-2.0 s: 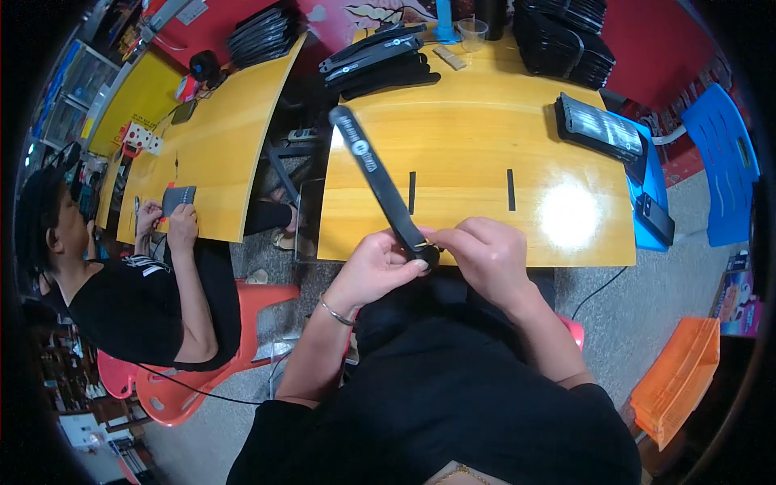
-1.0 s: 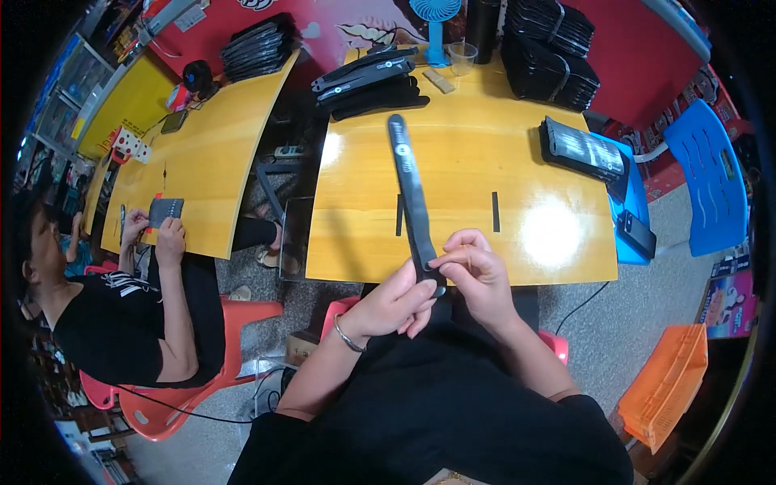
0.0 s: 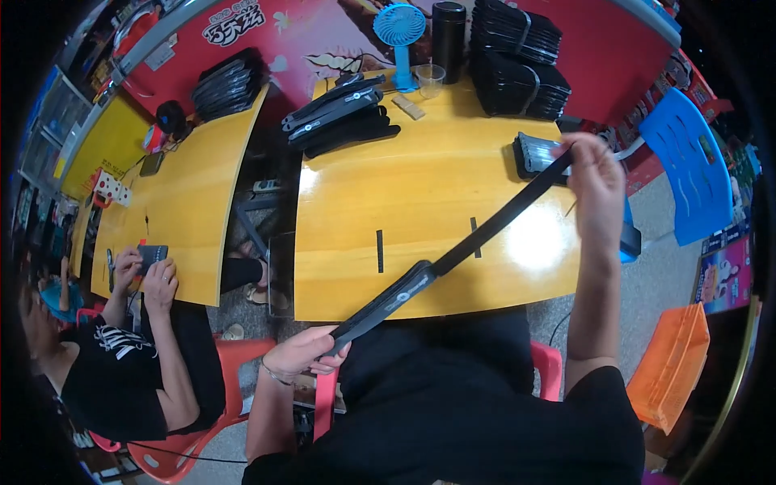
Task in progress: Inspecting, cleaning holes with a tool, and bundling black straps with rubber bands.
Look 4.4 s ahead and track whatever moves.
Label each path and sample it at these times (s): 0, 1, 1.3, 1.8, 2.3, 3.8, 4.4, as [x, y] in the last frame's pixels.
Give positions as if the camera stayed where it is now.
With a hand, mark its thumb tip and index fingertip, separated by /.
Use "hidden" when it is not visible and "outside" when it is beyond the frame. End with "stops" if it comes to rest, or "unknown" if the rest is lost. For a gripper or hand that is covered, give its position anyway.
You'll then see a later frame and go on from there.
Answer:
bunch of black straps: [381, 307] [361, 236] [356, 243] [336, 250] [320, 264] [350, 334] [309, 225]
black strap with white logo: [503, 216] [492, 152] [498, 160] stops
thin wooden pick: [580, 194] hidden hidden [461, 274] [428, 289] [410, 274] [387, 263]
left hand: [336, 332]/[345, 350] [375, 278]/[392, 269] [394, 281]/[398, 263] [407, 271]/[396, 245] [401, 277]/[388, 249] [394, 273]/[376, 264] [379, 260]/[366, 225]
right hand: [589, 136]/[574, 130] [508, 200]/[503, 187] [499, 209]/[496, 187] [469, 277]/[457, 247] [440, 295]/[427, 267] [410, 271]/[403, 245] [398, 261]/[386, 246]

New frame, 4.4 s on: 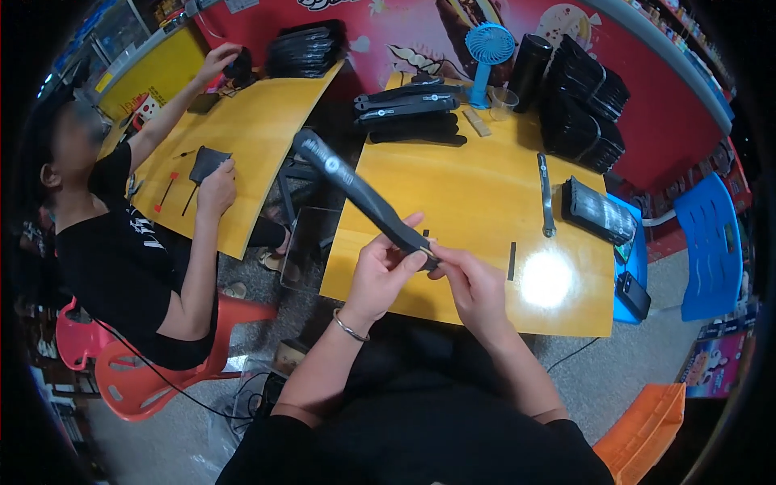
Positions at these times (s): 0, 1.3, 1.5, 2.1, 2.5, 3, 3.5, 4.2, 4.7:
bunch of black straps: [370, 201] [421, 218] [435, 225] [428, 242] [456, 255] [458, 278] [399, 301] [387, 225] [392, 218]
black strap with white logo: hidden hidden hidden hidden hidden [478, 289] [542, 219] [525, 176] [528, 176]
thin wooden pick: [436, 258] hidden hidden [461, 306] [470, 295] [548, 245] [613, 193] [519, 213] [527, 213]
left hand: [429, 254]/[423, 218] [442, 292]/[448, 273] [443, 297]/[453, 281] [442, 304]/[455, 273] [440, 308]/[459, 292] [436, 321]/[446, 318] [358, 336]/[366, 336] [367, 256]/[394, 269] [390, 257]/[412, 258]
right hand: [447, 259]/[441, 242] [453, 312]/[456, 276] [446, 308]/[446, 285] [452, 309]/[451, 300] [458, 297]/[449, 301] [499, 264]/[490, 272] [618, 161]/[605, 158] [518, 214]/[525, 208] [526, 215]/[531, 208]

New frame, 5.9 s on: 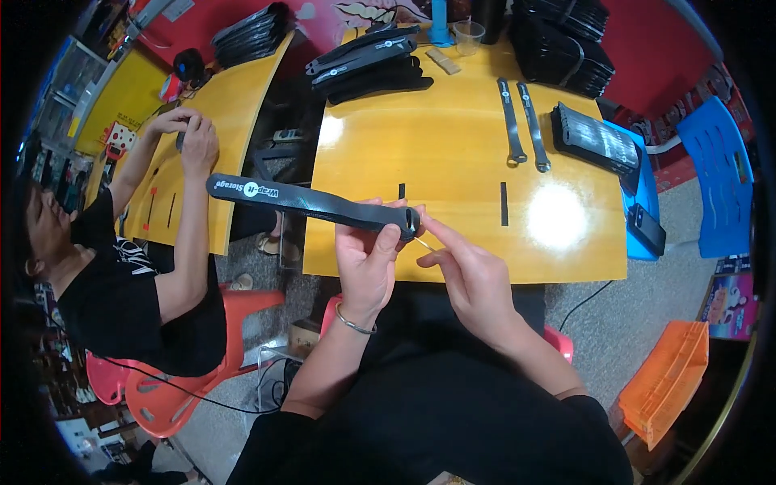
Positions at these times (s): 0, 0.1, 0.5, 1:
bunch of black straps: [318, 205] [313, 208] [307, 220] [334, 292]
left hand: [396, 223]/[380, 196] [396, 224]/[379, 196] [399, 230]/[379, 202] [408, 231]/[378, 219]
right hand: [442, 256]/[431, 213] [440, 255]/[430, 211] [436, 251]/[429, 207] [421, 251]/[421, 205]

